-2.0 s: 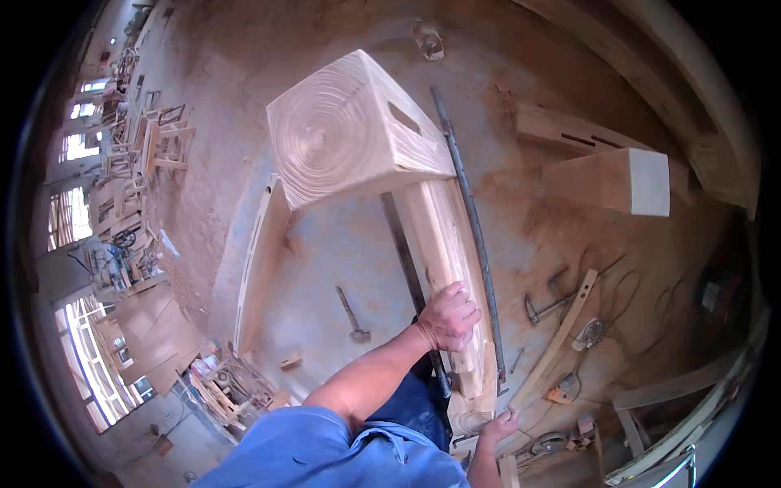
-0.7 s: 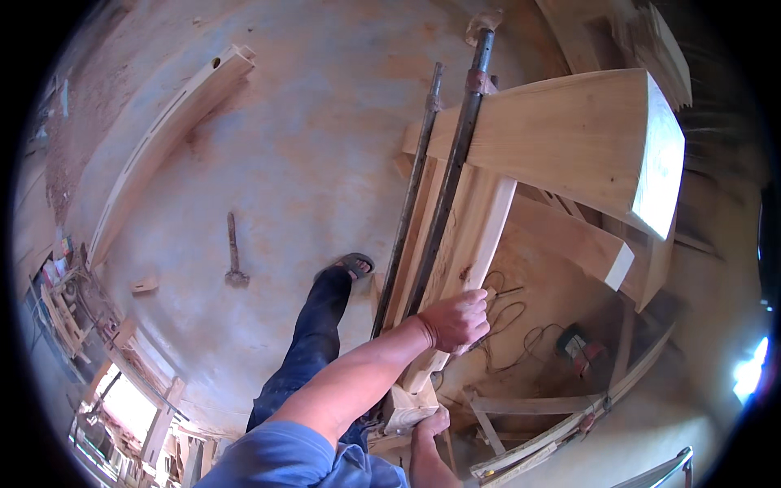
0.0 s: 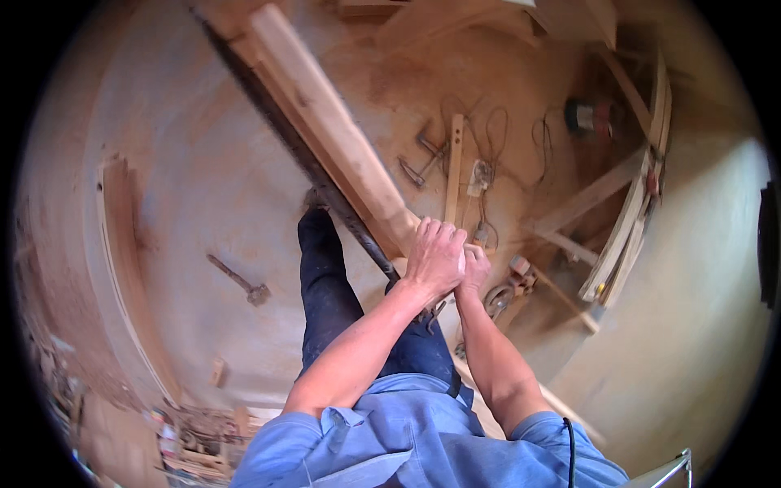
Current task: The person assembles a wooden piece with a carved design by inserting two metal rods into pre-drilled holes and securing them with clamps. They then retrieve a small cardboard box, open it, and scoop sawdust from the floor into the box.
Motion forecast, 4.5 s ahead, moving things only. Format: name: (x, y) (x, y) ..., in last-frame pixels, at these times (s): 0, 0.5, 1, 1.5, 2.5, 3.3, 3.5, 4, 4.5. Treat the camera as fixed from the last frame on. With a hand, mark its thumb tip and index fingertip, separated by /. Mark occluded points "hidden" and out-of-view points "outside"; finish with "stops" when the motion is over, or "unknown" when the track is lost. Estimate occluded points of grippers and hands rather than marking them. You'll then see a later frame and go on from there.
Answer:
clamped carved wooden panel assembly: (330, 134) (405, 188) (433, 199) (420, 203) (406, 193) (341, 141) (337, 136) (353, 170) (350, 162)
wooden slat with two holes: (454, 171) (454, 171) (454, 171) (436, 193) (446, 201) (324, 125) (326, 123) (344, 159) (338, 149)
left hand: (458, 249)/(459, 239) (439, 247)/(437, 234) (423, 237)/(422, 226) (425, 245)/(410, 227) (407, 208)/(401, 191) (339, 143)/(285, 135) (341, 145)/(286, 137) (342, 136)/(284, 130) (341, 137)/(287, 125)
right hand: (466, 251)/(463, 247) (469, 248)/(465, 241) (475, 251)/(474, 244) (440, 251)/(443, 249) (470, 277)/(469, 281) (389, 189)/(389, 178) (391, 192)/(388, 183) stops

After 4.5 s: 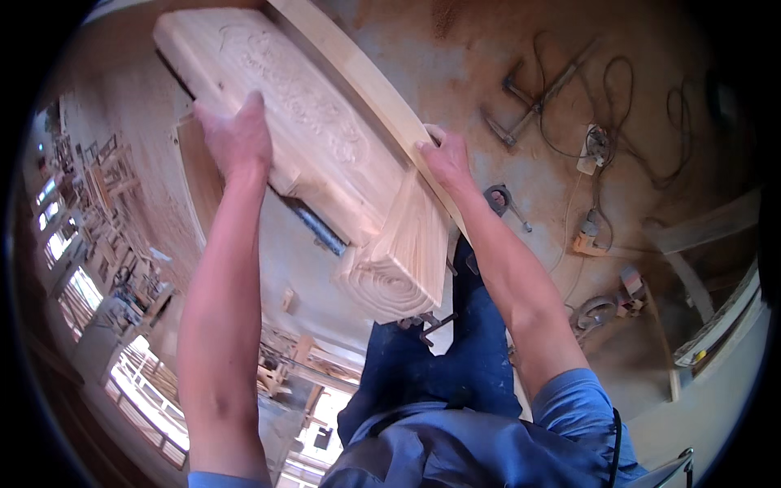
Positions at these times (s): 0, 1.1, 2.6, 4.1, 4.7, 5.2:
clamped carved wooden panel assembly: (299, 116) (276, 108) (278, 124) (282, 59) (214, 93) (231, 80)
wooden slat with two holes: (381, 94) (359, 69) (379, 90) hidden hidden (459, 133)
left hand: (254, 95)/(208, 99) (238, 110)/(215, 101) (228, 107)/(215, 101) (286, 95)/(237, 91) unknown
right hand: (421, 144)/(421, 128) (415, 137)/(415, 123) (420, 136)/(416, 127) (380, 228)/(403, 207) (387, 232)/(393, 220) (377, 256)/(386, 227)

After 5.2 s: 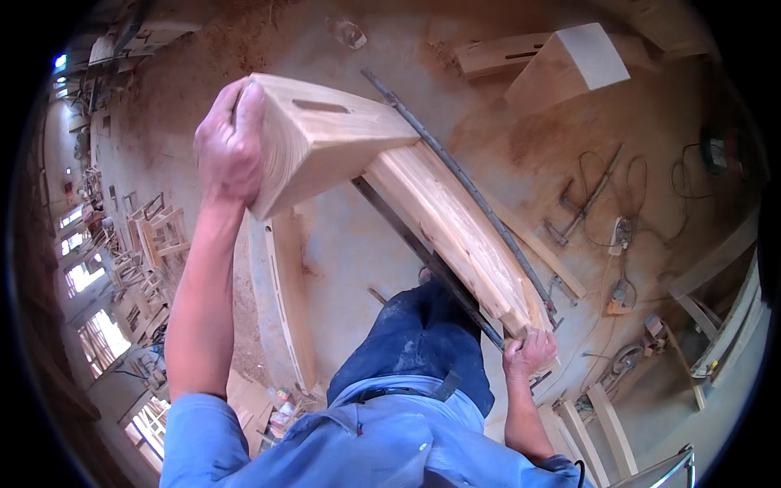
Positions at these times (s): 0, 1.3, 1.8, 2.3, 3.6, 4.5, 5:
clamped carved wooden panel assembly: (445, 232) (452, 232) (454, 234) (461, 235) (478, 231) stops
left hand: (250, 88)/(257, 80) (236, 87)/(248, 81) (233, 81)/(244, 78) (265, 50)/(266, 39) (286, 318)/(301, 302) (398, 335)/(398, 323) (435, 363)/(428, 355)
right hand: (522, 343)/(529, 327) (539, 341)/(563, 345) (538, 339)/(554, 337) (542, 356)/(557, 361) (294, 369)/(296, 367) (320, 387)/(324, 383) (383, 411)/(387, 406)

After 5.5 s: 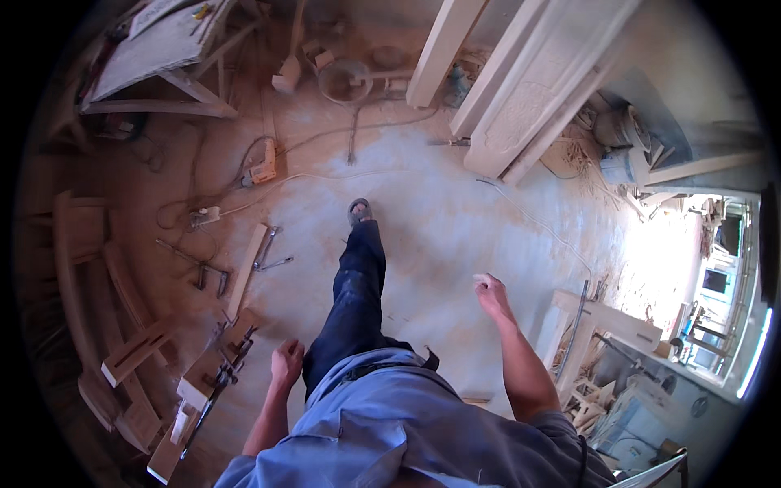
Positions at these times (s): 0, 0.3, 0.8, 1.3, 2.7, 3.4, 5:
chisel with yellow and black handle: (453, 143) (453, 143) (453, 146) (411, 147) (413, 193) (293, 427) outside
left hand: (301, 344)/(298, 343) (354, 258)/(348, 251) (380, 228)/(364, 220) (386, 203)/(369, 200) (514, 346)/(515, 343) (389, 479)/(390, 474) (194, 486)/(201, 486)
right hand: (479, 285)/(475, 278) (463, 215)/(461, 215) (448, 155)/(447, 146) (413, 152)/(414, 150) (416, 201)/(425, 198) (301, 433)/(298, 423) outside

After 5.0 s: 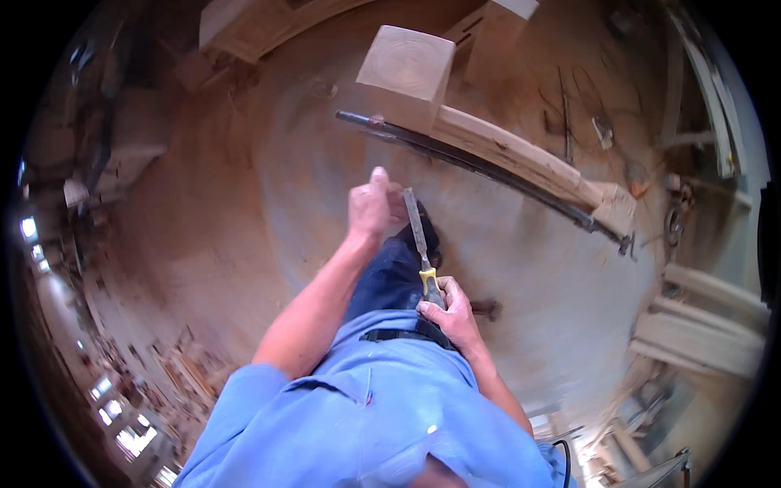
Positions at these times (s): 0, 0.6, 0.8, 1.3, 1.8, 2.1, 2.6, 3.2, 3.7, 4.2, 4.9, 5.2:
chisel with yellow and black handle: (426, 266) (427, 185) (426, 172) (428, 168) (430, 172) (424, 184) (431, 250) (444, 299) (434, 340) (420, 362) (473, 343) (514, 276)
left hand: (381, 173)/(401, 194) (460, 33)/(443, 23) (462, 39)/(442, 33) (459, 42)/(440, 35) (461, 43)/(442, 37) (454, 40)/(438, 34) (435, 28)/(426, 28) (414, 21)/(407, 21) (424, 30)/(412, 35) (435, 47)/(427, 39) (272, 276)/(271, 265) (336, 375)/(341, 370)
right hand: (422, 305)/(429, 288) (412, 199)/(418, 192) (414, 185)/(421, 174) (418, 182)/(420, 171) (418, 187)/(418, 178) (412, 204)/(417, 188) (418, 270)/(430, 252) (446, 314)/(447, 300) (419, 354)/(433, 341) (404, 367)/(407, 364) (468, 353)/(469, 352) (510, 287)/(511, 286)

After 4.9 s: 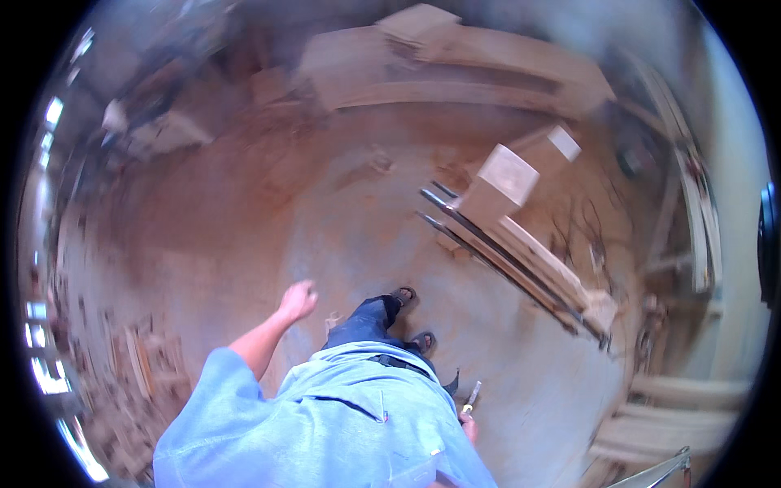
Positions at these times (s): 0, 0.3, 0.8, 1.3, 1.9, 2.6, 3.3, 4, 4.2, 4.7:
chisel with yellow and black handle: (467, 407) (516, 354) (425, 272) (361, 210) (298, 151) hidden hidden (248, 191) (281, 170) (325, 101)
left hand: (313, 296)/(312, 287) (329, 411)/(331, 409) (318, 411)/(326, 414) (328, 376)/(340, 380) (402, 285)/(414, 285) (358, 262)/(370, 264) (204, 154)/(219, 157) (183, 172)/(213, 157) (211, 161)/(243, 144) (246, 88)/(264, 96)
right hand: (462, 416)/(462, 415) (511, 362)/(511, 363) (429, 283)/(430, 285) (405, 219)/(410, 219) (308, 150)/(311, 150) (282, 160)/(285, 163) (268, 157)/(270, 162) (238, 207)/(249, 208) (263, 195)/(275, 194) (312, 114)/(316, 117)

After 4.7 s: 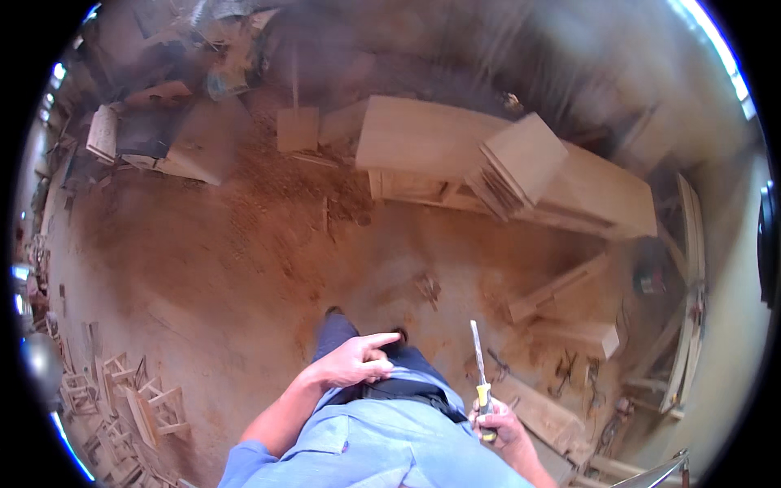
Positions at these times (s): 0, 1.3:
chisel with yellow and black handle: (483, 384) (507, 271)
left hand: (392, 368)/(396, 342) (381, 164)/(351, 149)
right hand: (481, 421)/(477, 410) (488, 271)/(485, 271)

